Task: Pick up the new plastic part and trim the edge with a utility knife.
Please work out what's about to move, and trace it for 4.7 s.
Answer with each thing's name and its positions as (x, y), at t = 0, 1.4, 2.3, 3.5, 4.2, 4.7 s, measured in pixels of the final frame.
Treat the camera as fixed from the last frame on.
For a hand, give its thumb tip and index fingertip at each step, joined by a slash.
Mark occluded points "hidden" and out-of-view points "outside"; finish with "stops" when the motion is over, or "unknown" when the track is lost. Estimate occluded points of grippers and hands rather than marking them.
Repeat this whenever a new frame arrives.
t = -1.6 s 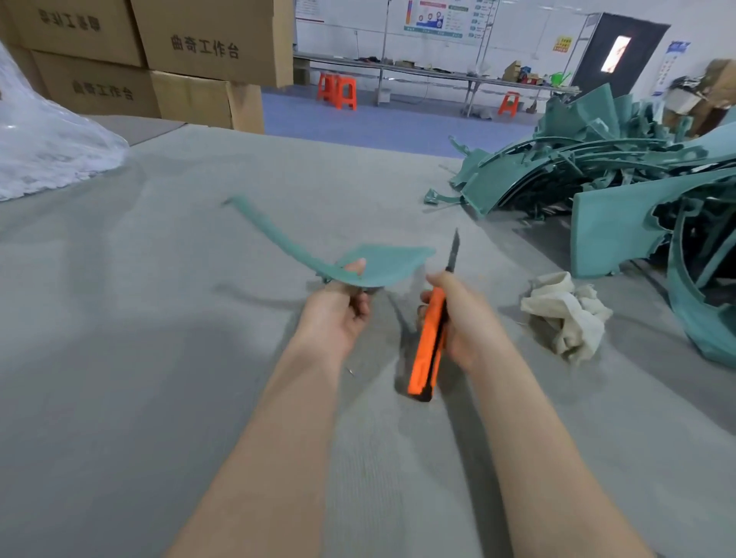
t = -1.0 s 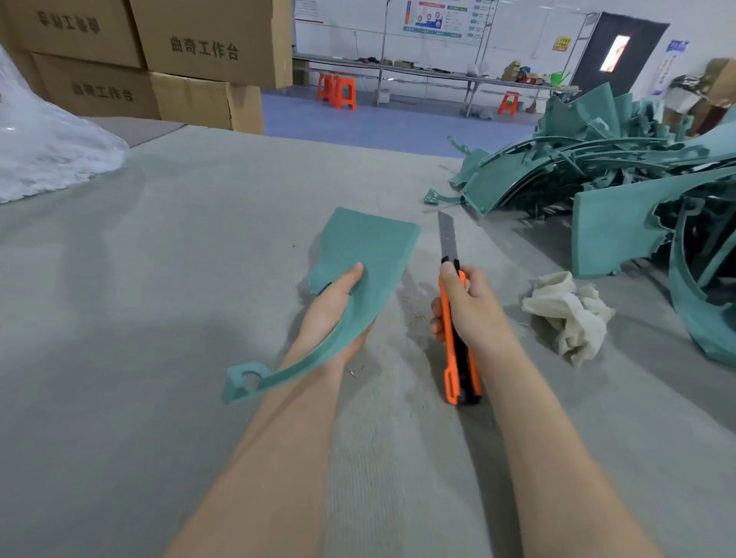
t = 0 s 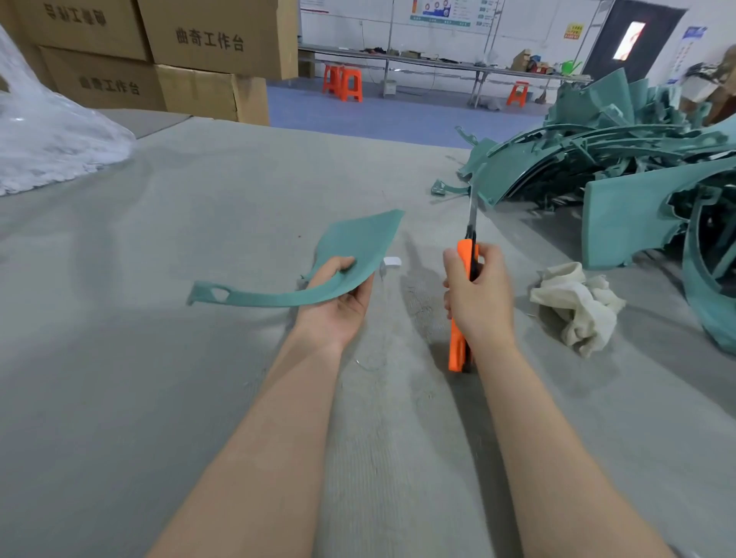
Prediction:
curved teal plastic part: (359, 265) (361, 259) (336, 251) (367, 255) (361, 250) (361, 249)
orange and black utility knife: (466, 280) (415, 277) (371, 295) (452, 261) (420, 273) (417, 273)
left hand: (360, 258)/(357, 252) (365, 257)/(369, 248) (327, 248)/(339, 245) (369, 249)/(374, 246) (363, 248)/(363, 242) (361, 246)/(362, 238)
right hand: (451, 247)/(458, 253) (390, 282)/(400, 259) (347, 306)/(350, 271) (434, 247)/(440, 255) (395, 261)/(401, 259) (392, 261)/(397, 259)

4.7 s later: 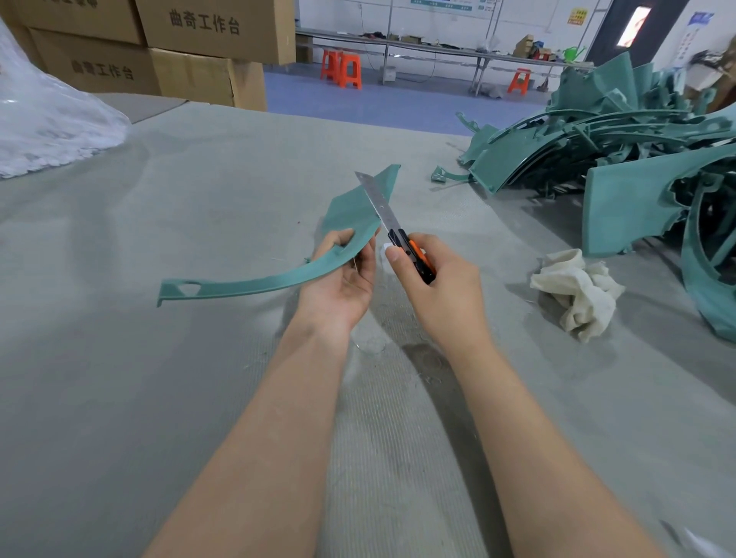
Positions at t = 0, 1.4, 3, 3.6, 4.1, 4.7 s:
curved teal plastic part: (361, 234) (316, 227) (306, 227) (343, 224) (379, 222) (354, 223)
orange and black utility knife: (417, 258) (391, 266) (351, 298) (423, 273) (434, 263) (436, 276)
left hand: (361, 231)/(362, 223) (309, 215)/(314, 220) (297, 247)/(310, 226) unknown
right hand: (393, 246)/(397, 244) (359, 257)/(363, 260) (318, 307)/(329, 303) (376, 244)/(390, 262) (396, 251)/(404, 262) (415, 232)/(394, 273)

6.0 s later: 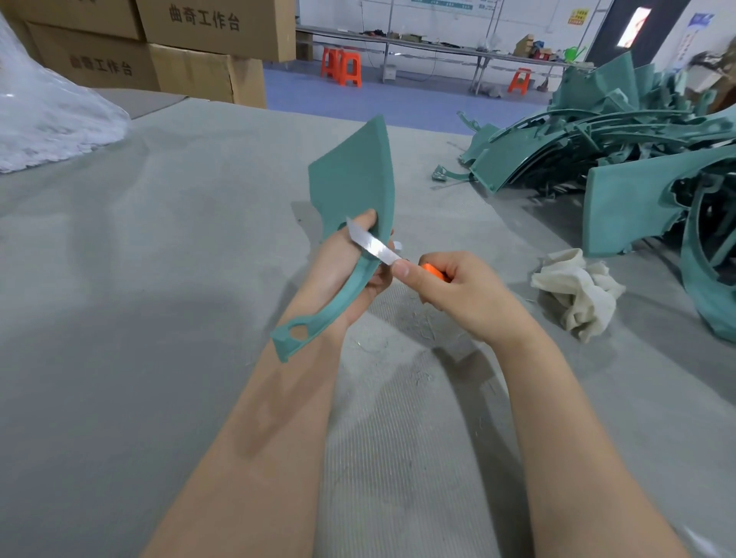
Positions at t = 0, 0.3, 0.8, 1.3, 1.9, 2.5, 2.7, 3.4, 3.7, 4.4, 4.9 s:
curved teal plastic part: (383, 221) (395, 220) (391, 236) (396, 244) (393, 247) (407, 269) (418, 283) (353, 261) (342, 251) (356, 254) (366, 259)
orange and black utility knife: (434, 274) (441, 270) (449, 264) (458, 261) (455, 263) (515, 245) (514, 255) (447, 259) (412, 276) (427, 267) (464, 249)
left hand: (379, 215)/(382, 228) (389, 215)/(387, 236) (396, 234)/(393, 251) (394, 241)/(391, 266) (391, 245)/(385, 270) (401, 272)/(397, 296) (407, 284)/(410, 314) (349, 226)/(355, 220) (345, 231)/(342, 220) (355, 226)/(364, 217) (376, 232)/(387, 223)
right hand: (392, 265)/(437, 294) (404, 259)/(438, 293) (408, 249)/(453, 284) (417, 243)/(461, 281) (417, 242)/(462, 279) (483, 204)/(513, 256) (477, 223)/(490, 231) (415, 226)/(428, 276) (374, 260)/(417, 292) (387, 250)/(395, 281) (433, 224)/(471, 269)

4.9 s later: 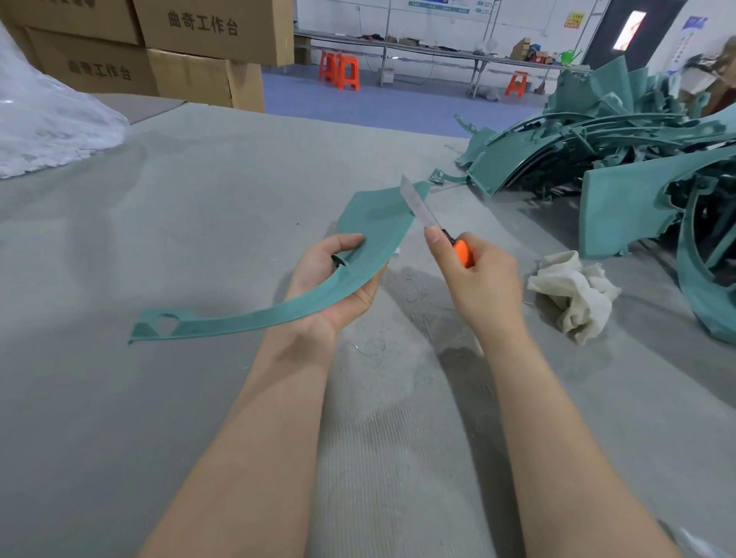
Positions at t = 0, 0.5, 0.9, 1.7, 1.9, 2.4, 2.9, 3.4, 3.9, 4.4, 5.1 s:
curved teal plastic part: (363, 262) (355, 262) (356, 259) (362, 261) (363, 262) (352, 259) (354, 257) (359, 261) (346, 256) (352, 253) (361, 259)
orange and black utility knife: (461, 252) (455, 259) (438, 267) (465, 251) (474, 250) (464, 256) (446, 262) (475, 249) (459, 255) (446, 262) (470, 251)
left hand: (373, 236)/(384, 226) (357, 235)/(365, 227) (357, 232)/(365, 228) (369, 239)/(383, 233) (371, 244)/(383, 238) (362, 237)/(373, 232) (366, 239)/(376, 233) (372, 244)/(381, 236) (355, 233)/(365, 222) (360, 231)/(373, 224) (369, 239)/(381, 231)
right hand: (430, 227)/(468, 272) (422, 237)/(462, 279) (401, 251)/(446, 287) (433, 228)/(471, 273) (445, 224)/(482, 272) (430, 232)/(463, 278) (409, 246)/(453, 283) (443, 223)/(481, 271) (425, 231)/(464, 276) (412, 245)/(452, 283) (439, 226)/(475, 272)

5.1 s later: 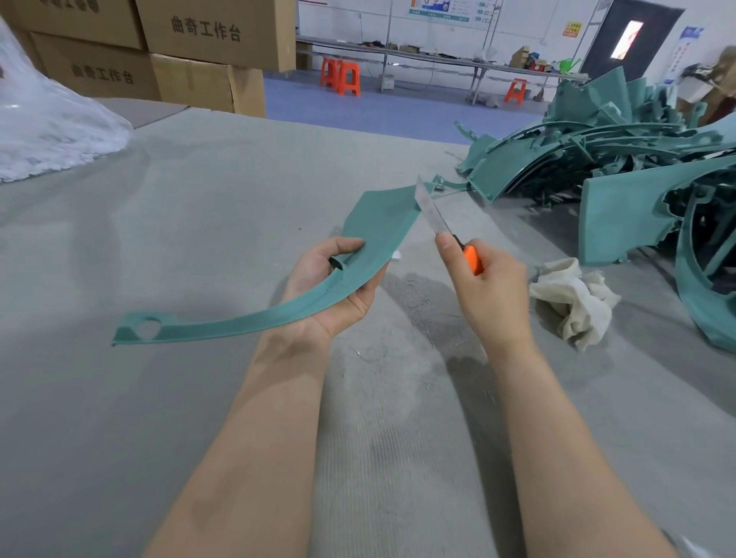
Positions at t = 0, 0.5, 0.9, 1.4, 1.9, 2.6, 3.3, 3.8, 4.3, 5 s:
curved teal plastic part: (362, 265) (363, 264) (344, 254) (347, 259) (353, 257) stops
orange and black utility knife: (470, 258) (511, 252) (491, 252) (465, 287) stops
left hand: (371, 245)/(382, 237) (373, 244)/(381, 237) (347, 236)/(362, 237) (352, 241)/(370, 239) (360, 242)/(374, 241) (362, 247)/(373, 246) (363, 248)/(374, 248) (364, 248)/(375, 247) (364, 249)/(375, 248) (365, 252)/(383, 251)
right hand: (440, 233)/(476, 279) (487, 214)/(502, 268) (464, 218)/(459, 238) (453, 217)/(437, 264) (463, 215)/(447, 264) (465, 212)/(448, 266) (467, 212)/(452, 266) (467, 213)/(452, 264) (457, 215)/(449, 271) (457, 216)/(451, 271)

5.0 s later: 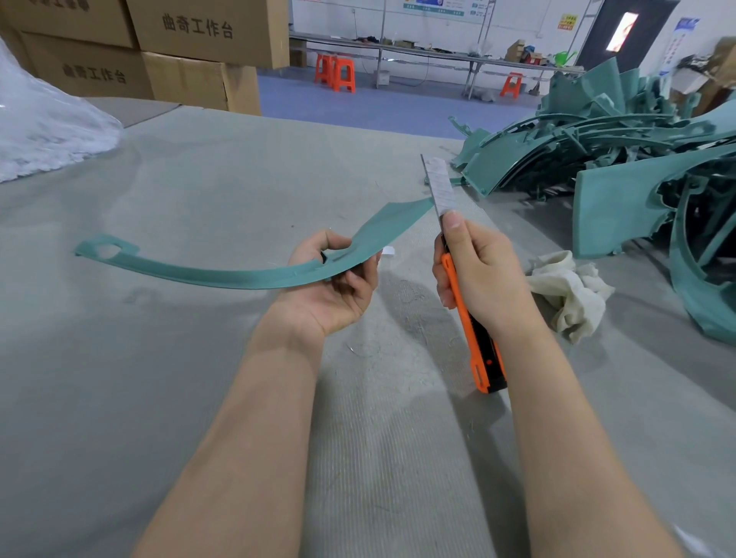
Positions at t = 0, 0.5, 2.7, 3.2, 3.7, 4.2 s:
curved teal plastic part: (348, 257) (349, 257) (344, 246) (344, 249) (350, 247) (387, 262)
orange and black utility knife: (461, 277) (452, 280) (419, 294) (395, 305) (445, 263) (480, 248)
left hand: (357, 248)/(375, 246) (358, 249)/(375, 247) (347, 241)/(360, 235) (349, 242)/(361, 233) (367, 233)/(382, 230) (355, 212)/(390, 237)
right hand: (448, 210)/(443, 265) (434, 215)/(431, 270) (390, 233)/(395, 287) (362, 250)/(376, 300) (408, 213)/(412, 244) (450, 210)/(452, 242)

